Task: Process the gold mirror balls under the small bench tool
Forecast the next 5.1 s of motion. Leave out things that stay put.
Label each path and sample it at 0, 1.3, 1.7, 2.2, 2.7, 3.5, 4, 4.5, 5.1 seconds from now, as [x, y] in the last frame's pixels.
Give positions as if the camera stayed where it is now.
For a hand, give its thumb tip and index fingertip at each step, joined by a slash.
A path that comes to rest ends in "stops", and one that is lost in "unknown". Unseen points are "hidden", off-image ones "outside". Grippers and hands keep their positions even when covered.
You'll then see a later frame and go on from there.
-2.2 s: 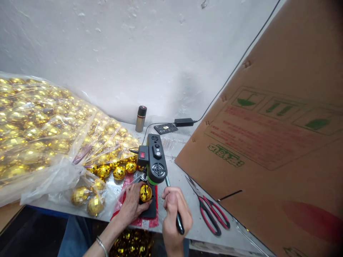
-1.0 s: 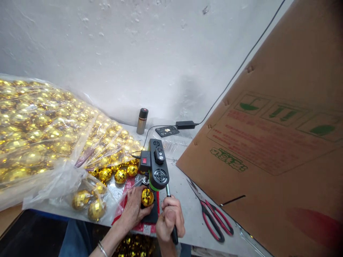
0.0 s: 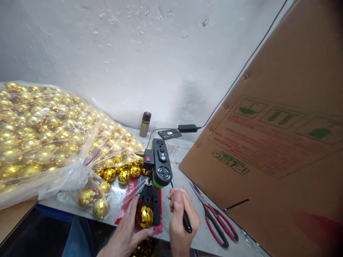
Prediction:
gold mirror ball: [124, 178] [147, 196] [151, 196] [151, 196] [151, 196] [150, 196] [150, 201] [151, 208] [149, 216]
gold mirror ball: [135, 171] [135, 171] [135, 171] [135, 171] [135, 171] [135, 171] [135, 171] [137, 169] [137, 201]
drill press lever with black grip: [184, 217] [185, 219] [185, 220] [177, 227] [176, 228] [165, 222] [188, 217] [182, 221] [182, 220]
left hand: [143, 219]/[140, 193] [146, 204]/[148, 188] [152, 202]/[150, 193] [153, 204]/[151, 192] [153, 204]/[150, 193] [152, 204]/[149, 195] [150, 216]/[147, 194] [138, 175]/[141, 166] [140, 205]/[138, 189]
right hand: [177, 192]/[168, 206] [177, 194]/[167, 205] [176, 196]/[167, 207] [173, 206]/[163, 216] [171, 209]/[160, 214] [165, 213]/[157, 216] [179, 191]/[168, 204] [176, 198]/[166, 208] [175, 198]/[165, 208]

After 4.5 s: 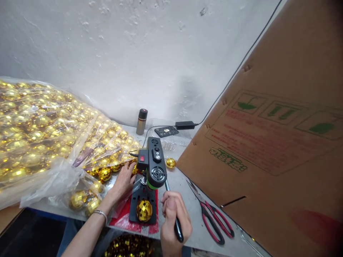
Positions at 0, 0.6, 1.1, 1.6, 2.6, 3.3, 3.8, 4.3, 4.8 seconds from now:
gold mirror ball: [144, 211] [142, 220] hidden hidden hidden hidden hidden hidden hidden
gold mirror ball: [133, 168] [132, 202] [132, 196] [143, 195] [145, 198] stops
drill press lever with black grip: [177, 224] [176, 224] [175, 224] [175, 225] [172, 230] [171, 229] [172, 230] [170, 225] [167, 227]
left hand: [134, 175]/[137, 165] [135, 206]/[134, 189] [135, 193]/[135, 191] [145, 201]/[143, 186] [147, 206]/[146, 192] [147, 206]/[147, 191] [147, 206]/[147, 191] [148, 204]/[147, 189] [147, 202]/[147, 188]
right hand: [170, 199]/[160, 211] [169, 200]/[159, 211] [170, 200]/[159, 212] [169, 202]/[158, 209] [167, 209]/[156, 217] [167, 209]/[157, 216] [167, 209]/[158, 218] [166, 210]/[156, 218] [166, 208]/[156, 216]

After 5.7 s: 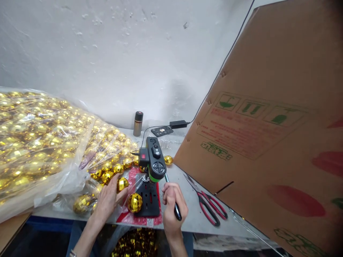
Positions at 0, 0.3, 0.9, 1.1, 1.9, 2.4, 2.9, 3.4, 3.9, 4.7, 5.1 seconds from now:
gold mirror ball: [135, 203] [132, 212] hidden hidden hidden hidden hidden hidden hidden hidden hidden
gold mirror ball: [122, 185] [131, 190] [138, 189] [145, 190] [149, 194] [148, 194] [148, 194] [148, 194] [148, 194] hidden hidden
gold mirror ball: hidden [120, 169] [120, 169] [120, 169] [120, 169] [120, 169] [120, 169] [120, 169] [120, 169] [118, 166] [131, 177]
drill press lever with black grip: [176, 207] [176, 208] [176, 208] [176, 208] [175, 213] [175, 213] [175, 215] [174, 215] [177, 212] [176, 210] [177, 209]
left hand: [125, 186]/[121, 175] [134, 189]/[132, 181] [139, 188]/[137, 180] [147, 195]/[143, 183] [151, 200]/[149, 188] [150, 201]/[148, 187] [150, 201]/[149, 187] [149, 201]/[149, 187] [150, 200]/[149, 188] [123, 165]/[120, 166] [135, 175]/[131, 174]
right hand: [170, 189]/[163, 202] [171, 189]/[163, 202] [171, 190]/[163, 202] [171, 190]/[162, 201] [169, 195]/[163, 206] [169, 197]/[161, 205] [169, 197]/[161, 206] [169, 198]/[160, 206] [173, 192]/[165, 206] [170, 191]/[163, 204] [172, 188]/[164, 202]

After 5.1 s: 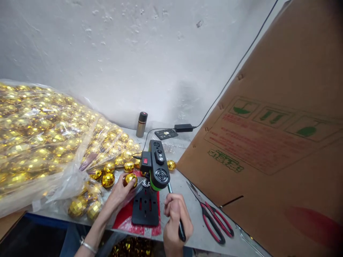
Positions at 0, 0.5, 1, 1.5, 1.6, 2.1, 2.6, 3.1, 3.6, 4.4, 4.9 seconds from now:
gold mirror ball: [130, 181] [144, 198] [149, 199] [148, 199] [149, 200] [148, 199] [148, 199] [148, 201] [148, 203] hidden hidden
gold mirror ball: [108, 181] [108, 181] [108, 181] [108, 181] [108, 181] [108, 181] [108, 181] [108, 181] [108, 181] [124, 181] [144, 197]
drill press lever with black grip: [180, 225] [185, 219] [185, 223] [176, 229] [176, 231] [176, 230] [175, 231] [168, 228] [183, 225] [183, 224] [185, 221]
left hand: [135, 178]/[131, 176] [145, 203]/[143, 189] [149, 204]/[148, 194] [151, 206]/[149, 194] [151, 206]/[149, 194] [152, 207]/[149, 195] [150, 206]/[147, 197] [151, 207]/[148, 195] [149, 211]/[148, 195] [125, 183]/[124, 173] [145, 205]/[145, 189]
right hand: [175, 200]/[165, 215] [178, 194]/[166, 207] [177, 198]/[165, 209] [172, 209]/[161, 218] [172, 209]/[161, 219] [172, 210]/[161, 219] [171, 211]/[160, 219] [166, 214]/[157, 219] [174, 202]/[165, 214] [176, 197]/[165, 212] [177, 195]/[166, 207]

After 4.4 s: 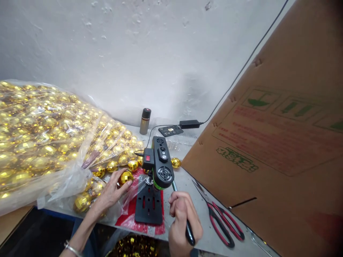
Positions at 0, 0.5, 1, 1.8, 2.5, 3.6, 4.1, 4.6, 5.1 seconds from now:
gold mirror ball: [126, 178] [147, 195] [151, 199] [151, 199] [151, 199] [149, 215] hidden hidden hidden
gold mirror ball: [112, 166] [112, 166] [112, 166] [112, 166] [112, 166] [112, 166] [130, 185] [148, 192] [151, 195]
drill press lever with black grip: [187, 227] [189, 224] [188, 228] [180, 230] [179, 233] [189, 225] [185, 228] [189, 225] [188, 228]
left hand: [128, 181]/[127, 170] [148, 203]/[148, 187] [154, 205]/[154, 190] [154, 207]/[153, 193] [152, 207]/[153, 192] [147, 222]/[145, 197] [134, 188]/[132, 178] [149, 197]/[144, 184] [151, 204]/[150, 190]
right hand: [180, 198]/[168, 213] [181, 196]/[168, 209] [180, 201]/[168, 214] [175, 212]/[164, 221] [176, 211]/[165, 220] [181, 197]/[170, 213] [179, 201]/[168, 217] [182, 195]/[170, 215] [181, 199]/[169, 216]

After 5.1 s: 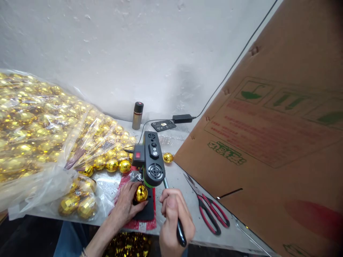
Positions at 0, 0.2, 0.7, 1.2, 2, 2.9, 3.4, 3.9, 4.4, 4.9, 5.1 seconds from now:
gold mirror ball: [125, 166] [125, 166] [125, 166] [125, 166] [125, 166] [125, 166] [125, 166] [125, 167] [128, 184] [139, 192] [140, 196]
drill press lever with black grip: [178, 227] [179, 228] [172, 230] [171, 229] [171, 229] [163, 229] [177, 227] [175, 227] [182, 223] stops
left hand: [144, 200]/[143, 185] [145, 200]/[145, 187] [145, 202]/[144, 189] [144, 203]/[144, 189] [145, 202]/[144, 190] [146, 203]/[146, 188] [147, 204]/[146, 188] [128, 174]/[131, 164] [130, 182]/[128, 176] [141, 199]/[139, 184] [140, 203]/[140, 187]
right hand: [172, 197]/[160, 215] [173, 197]/[160, 215] [168, 206]/[156, 219] [168, 207]/[156, 219] [167, 208]/[155, 218] [165, 211]/[152, 220] [168, 204]/[160, 216] [169, 200]/[158, 216] [174, 191]/[161, 207] [175, 190]/[160, 205] [174, 193]/[159, 207]

